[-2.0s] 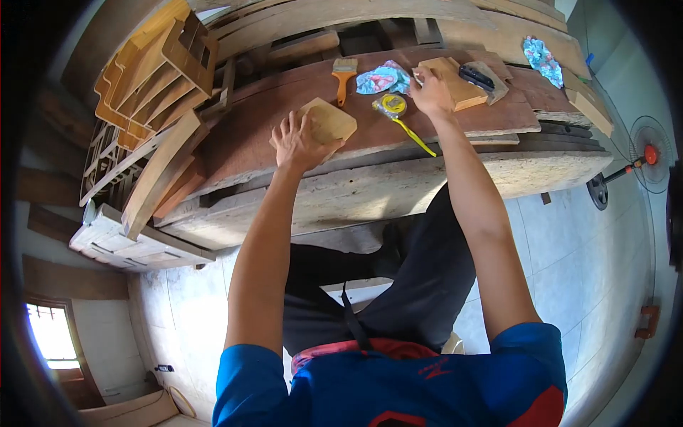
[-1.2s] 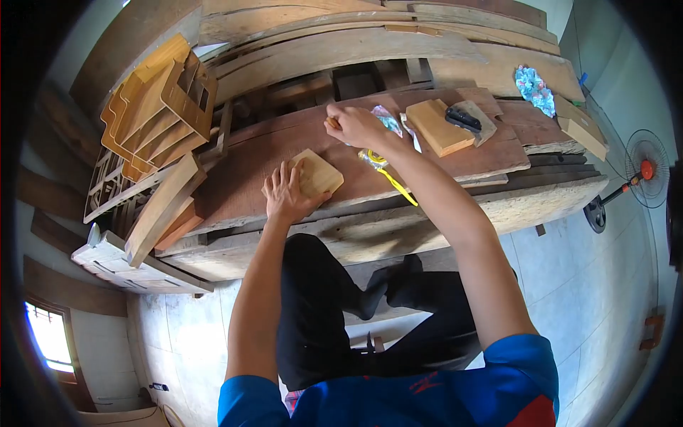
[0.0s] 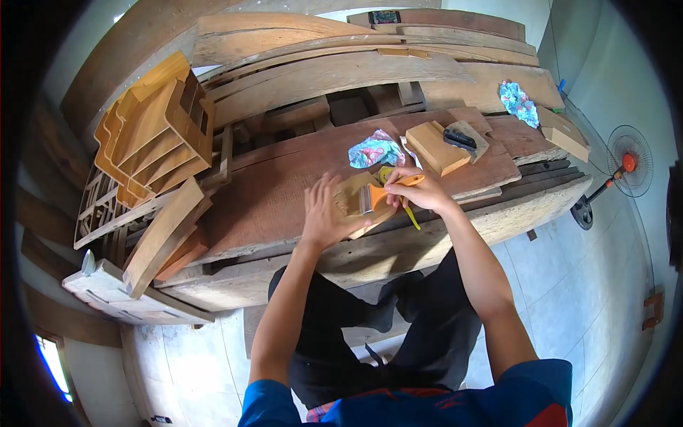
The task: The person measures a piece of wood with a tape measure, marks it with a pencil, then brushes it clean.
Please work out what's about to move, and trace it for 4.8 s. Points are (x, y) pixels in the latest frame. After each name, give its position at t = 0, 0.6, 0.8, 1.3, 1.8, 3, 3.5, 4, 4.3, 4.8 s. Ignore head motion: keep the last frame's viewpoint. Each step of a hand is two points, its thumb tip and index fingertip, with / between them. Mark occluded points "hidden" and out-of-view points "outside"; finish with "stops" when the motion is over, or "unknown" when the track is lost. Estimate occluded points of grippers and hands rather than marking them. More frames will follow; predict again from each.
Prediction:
orange-handled paintbrush: (381, 193) (389, 201) (387, 173) (390, 195) (392, 185) (391, 191) (380, 212) (381, 185) (386, 182) (383, 189)
left hand: (367, 230)/(337, 177) (356, 245)/(317, 193) (352, 245)/(314, 190) (342, 219)/(310, 198) (343, 219)/(312, 203) (344, 241)/(309, 196) (349, 238)/(307, 198) (353, 245)/(310, 193) (353, 243)/(310, 193) (341, 238)/(306, 191)
right hand: (387, 185)/(390, 187) (396, 191)/(399, 194) (392, 180)/(396, 181) (400, 189)/(399, 190) (400, 190)/(399, 189) (397, 188)/(396, 190) (391, 199)/(389, 202) (390, 187)/(387, 189) (393, 182)/(392, 183) (391, 188)/(389, 189)

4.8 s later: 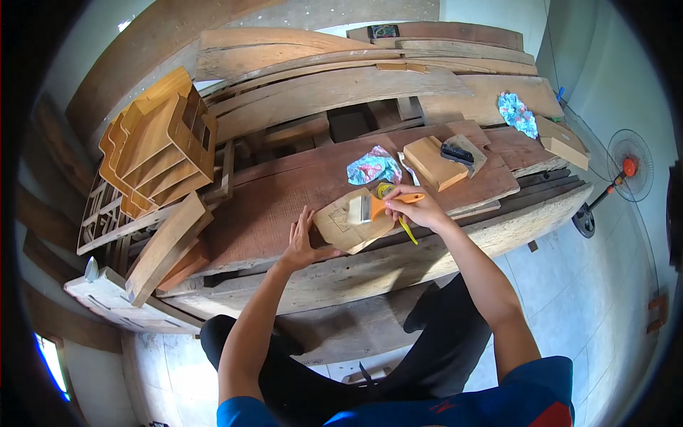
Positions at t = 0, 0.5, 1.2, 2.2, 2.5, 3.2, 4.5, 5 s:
orange-handled paintbrush: (379, 206) (374, 217) (365, 234) (360, 203) (370, 202) (381, 187) (371, 203) (377, 190)
left hand: (338, 254)/(305, 207) (323, 245)/(309, 200) (330, 249)/(313, 204) (334, 252)/(313, 217) (333, 247)/(316, 214) (328, 249)/(313, 213) (354, 258)/(325, 206) (346, 251)/(319, 208)
right hand: (387, 205)/(385, 206) (382, 213)/(380, 212) (374, 224)/(373, 224) (361, 196)/(366, 200) (374, 195)/(376, 199) (383, 189)/(383, 190) (377, 197)/(378, 199) (380, 191)/(380, 194)

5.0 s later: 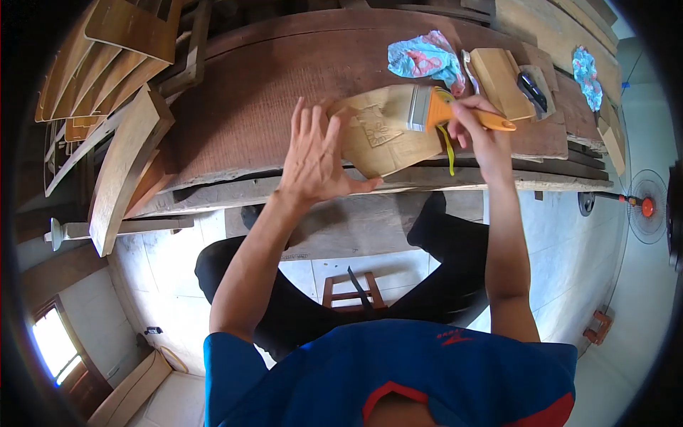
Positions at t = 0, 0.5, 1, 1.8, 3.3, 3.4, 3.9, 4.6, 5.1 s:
orange-handled paintbrush: (443, 111) (396, 148) (387, 137) (413, 114) (431, 113) (420, 123) (430, 121) (420, 130) (429, 125)
carved wooden block: (383, 131) (364, 124) (364, 122) (370, 126) stops
left hand: (374, 181)/(345, 110) (353, 180)/(340, 110) (351, 174)/(338, 104) (353, 173)/(340, 97) (321, 109)/(335, 94) (323, 109)/(337, 93) (324, 108)/(333, 94) (320, 110)/(329, 101) (324, 111)/(325, 103)
right hand: (448, 115)/(445, 117) (412, 142)/(407, 140) (403, 142)/(401, 133) (416, 136)/(417, 119) (437, 129)/(428, 123) (437, 137)/(427, 129) (431, 142)/(424, 134) (423, 148)/(418, 140) (433, 142)/(424, 135)

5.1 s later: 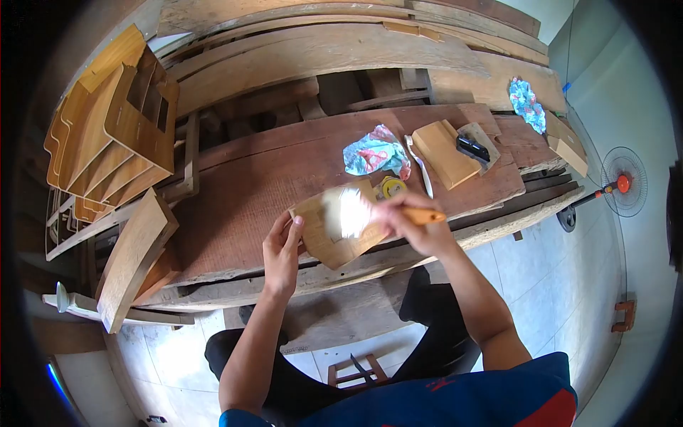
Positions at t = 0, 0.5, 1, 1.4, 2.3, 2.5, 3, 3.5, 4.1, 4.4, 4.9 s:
orange-handled paintbrush: (376, 213) (361, 248) (377, 206) (365, 243) (363, 234) (368, 248) (379, 209) (353, 256) (357, 228) (371, 214) (358, 250)
carved wooden block: (338, 224) (336, 220) (337, 227) (325, 222) stops
left hand: (297, 217)/(298, 210) (296, 219)/(297, 212) (298, 219)/(298, 211) (283, 215)/(284, 206) (284, 226)/(283, 214) (283, 227)/(282, 214) (292, 224)/(284, 208) (300, 224)/(264, 190) (293, 230)/(275, 204) stops
right hand: (380, 226)/(374, 222) (373, 236)/(370, 237) (385, 212)/(380, 209) (374, 236)/(371, 235) (374, 241)/(369, 232) (378, 243)/(372, 237) (387, 215)/(377, 207) (368, 241)/(362, 239) (367, 239)/(359, 231) (373, 228)/(366, 223) (372, 240)/(368, 238)

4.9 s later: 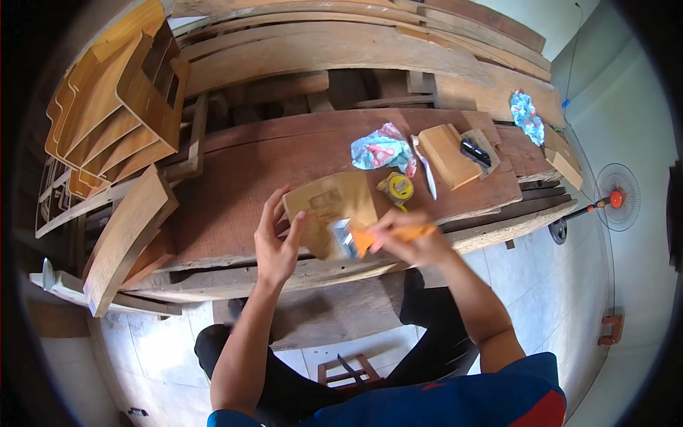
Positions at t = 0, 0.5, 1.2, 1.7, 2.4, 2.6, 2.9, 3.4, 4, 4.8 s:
orange-handled paintbrush: (368, 238) (373, 216) (362, 239) (391, 197) (392, 196) (364, 251) (365, 249) (402, 183) (405, 203) (402, 203)
left hand: (302, 214)/(288, 189) (304, 213)/(289, 187) (303, 212)/(289, 188) (304, 214)/(291, 191) (305, 214)/(292, 189) (304, 212)/(290, 188) (305, 213)/(289, 188) (307, 215)/(291, 189) (307, 215)/(291, 190) (315, 220)/(278, 179)
right hand: (384, 229)/(378, 227) (390, 222)/(384, 216) (379, 234)/(375, 227) (395, 213)/(389, 207) (399, 211)/(391, 206) (380, 247)/(371, 241) (383, 239)/(377, 236) (399, 202)/(394, 196) (402, 211)/(403, 211) (408, 209)/(400, 203)

